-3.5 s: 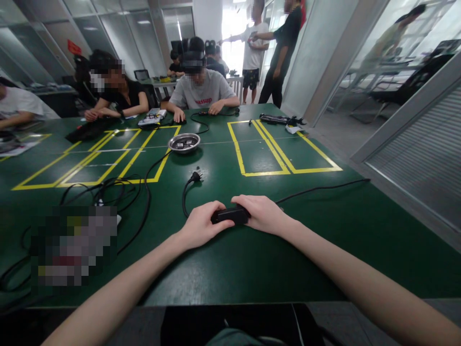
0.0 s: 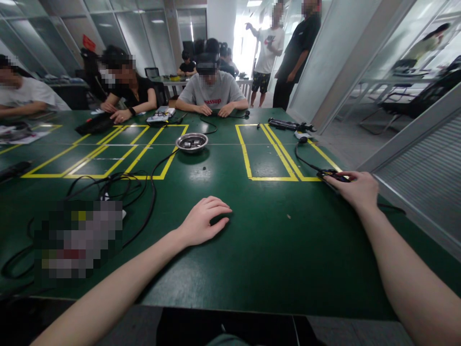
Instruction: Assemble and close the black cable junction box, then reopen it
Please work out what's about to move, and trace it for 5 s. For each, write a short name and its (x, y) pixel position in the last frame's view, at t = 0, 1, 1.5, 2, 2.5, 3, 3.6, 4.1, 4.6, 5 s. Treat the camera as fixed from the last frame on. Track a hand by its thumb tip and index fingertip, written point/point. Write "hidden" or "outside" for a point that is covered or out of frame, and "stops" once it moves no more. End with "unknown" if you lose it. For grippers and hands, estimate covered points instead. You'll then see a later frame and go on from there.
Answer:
black junction box lid: hidden hidden hidden hidden (239, 218) (233, 211) (230, 207) (229, 205) (229, 201) (229, 201)
black junction box base: (326, 178) (325, 178) (323, 179) (308, 182) (249, 250) (248, 245) (237, 237) (233, 239) (235, 235) (233, 234)
green circuit board with black power cord: (337, 177) (335, 177) (341, 177) (323, 180) (242, 234) (241, 227) (238, 222) (236, 221) (234, 217) (235, 216)
left hand: (228, 219)/(234, 216) (228, 221)/(233, 220) (229, 222)/(233, 221) (229, 222)/(234, 221) (235, 238)/(235, 228) (232, 231)/(229, 229) (228, 224)/(228, 219) (228, 224)/(227, 220) (226, 222)/(225, 215) (227, 220)/(225, 214)
right hand: (325, 177)/(334, 177) (323, 179)/(329, 177) (331, 176)/(342, 176) (308, 181)/(312, 181) (243, 246)/(234, 231) (242, 240)/(233, 214) (232, 236)/(232, 211) (228, 235)/(232, 208) (228, 229)/(232, 207) (228, 226)/(231, 207)

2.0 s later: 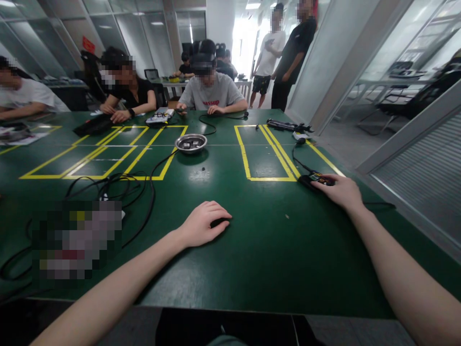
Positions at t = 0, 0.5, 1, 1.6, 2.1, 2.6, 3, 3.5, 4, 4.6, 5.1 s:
black junction box lid: hidden (238, 218) (232, 212) (229, 207) (228, 205) (228, 202) (228, 201) (225, 200) (230, 201) stops
black junction box base: (306, 182) (247, 249) (246, 244) (235, 236) (231, 238) (233, 235) (231, 233) (238, 233) stops
green circuit board with black power cord: (321, 180) (241, 234) (240, 227) (237, 222) (235, 222) (234, 218) (234, 216) (233, 216) (233, 215) (236, 223) (234, 227)
left hand: (228, 223)/(233, 222) (234, 238)/(234, 228) (231, 232)/(228, 229) (227, 224)/(227, 219) (227, 225)/(226, 220) (225, 222)/(224, 216) (226, 220)/(224, 215) (225, 219)/(224, 214) (222, 216)/(222, 213) (209, 211)/(193, 221) (207, 214)/(193, 221)
right hand: (306, 181)/(310, 182) (242, 246)/(233, 232) (241, 241)/(232, 214) (231, 236)/(231, 211) (227, 236)/(231, 208) (227, 229)/(231, 208) (227, 226)/(230, 207) (228, 222)/(229, 206) (250, 214)/(252, 215) (259, 212)/(273, 222) (257, 216)/(271, 224)

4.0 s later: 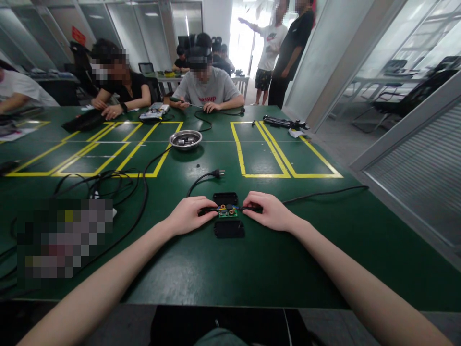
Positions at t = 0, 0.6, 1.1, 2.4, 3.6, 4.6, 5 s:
green circuit board with black power cord: (228, 211) (230, 220) (228, 224) (229, 217) stops
left hand: (216, 213)/(217, 210) (203, 208)/(187, 218) (201, 211)/(187, 219) (212, 207)/(199, 219) (212, 215)/(210, 219) (214, 215)/(220, 209) (214, 215)/(220, 206)
right hand: (245, 211)/(246, 212) (254, 209)/(267, 218) (251, 212)/(265, 221) (248, 212)/(255, 219) (238, 210)/(244, 216) (239, 207)/(234, 207) (240, 206)/(236, 204)

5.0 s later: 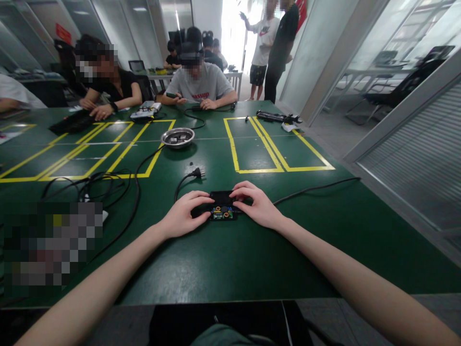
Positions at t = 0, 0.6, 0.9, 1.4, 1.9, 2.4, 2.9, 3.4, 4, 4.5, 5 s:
black junction box lid: (221, 197) (223, 198) (222, 200) (222, 210) (224, 212) (225, 216) (224, 217) (225, 216) (221, 211) (223, 210) (225, 213)
left hand: (208, 213)/(214, 204) (208, 213)/(211, 206) (208, 213)/(206, 205) (211, 222)/(212, 211) (214, 225)/(217, 210) (215, 220)/(214, 218) (221, 225)/(217, 219) (224, 226)/(220, 215) (222, 222)/(220, 207) (219, 219)/(216, 211) (220, 216)/(217, 211)
right hand: (234, 203)/(230, 200) (234, 205)/(226, 194) (232, 205)/(227, 197) (236, 220)/(231, 213) (235, 219)/(219, 211) (233, 219)/(220, 212) (227, 223)/(221, 215) (225, 225)/(223, 213) (228, 219)/(217, 204) (225, 220)/(224, 210) (226, 226)/(214, 207)

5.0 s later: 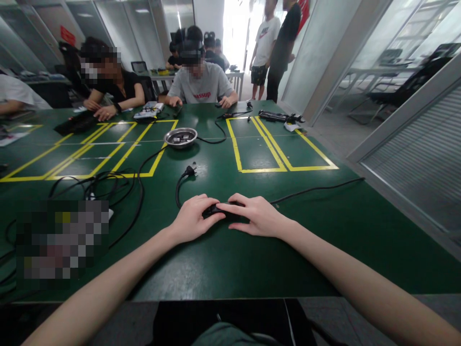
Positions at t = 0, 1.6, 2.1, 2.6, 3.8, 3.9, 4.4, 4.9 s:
black junction box lid: (228, 212) (317, 162) (321, 163) (325, 165) hidden hidden hidden hidden
black junction box base: (230, 218) (314, 166) (316, 172) (316, 172) (294, 171) (282, 176) (232, 240) (237, 240)
green circuit board with black power cord: (228, 215) (313, 163) (316, 168) (316, 168) (306, 169) (295, 173) (235, 221) (234, 220)
left hand: (223, 215)/(219, 211) (215, 216)/(223, 204) (215, 216)/(223, 206) (216, 217)/(223, 207) (214, 217)/(220, 209) (215, 217)/(221, 209) (216, 222)/(217, 220) (216, 223)/(220, 222)
right hand: (228, 225)/(216, 206) (311, 166)/(319, 161) unknown

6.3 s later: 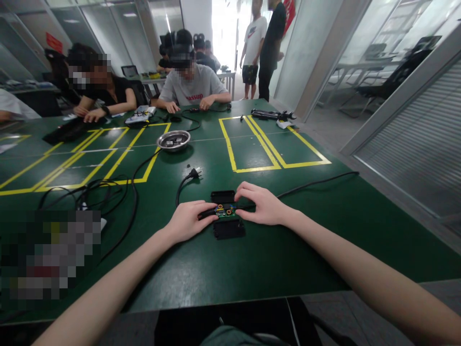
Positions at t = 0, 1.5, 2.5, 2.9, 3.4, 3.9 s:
green circuit board with black power cord: (225, 211) (228, 231) (227, 223) stops
left hand: (216, 216)/(217, 208) (219, 241)/(221, 230) (204, 224)/(205, 223) (205, 226)/(201, 230) (208, 225)/(204, 232) (209, 225)/(204, 233)
right hand: (236, 213)/(234, 205) (238, 238)/(237, 227) (245, 220)/(242, 220) (245, 222)/(248, 223) (238, 208)/(237, 210) (237, 210)/(233, 210)

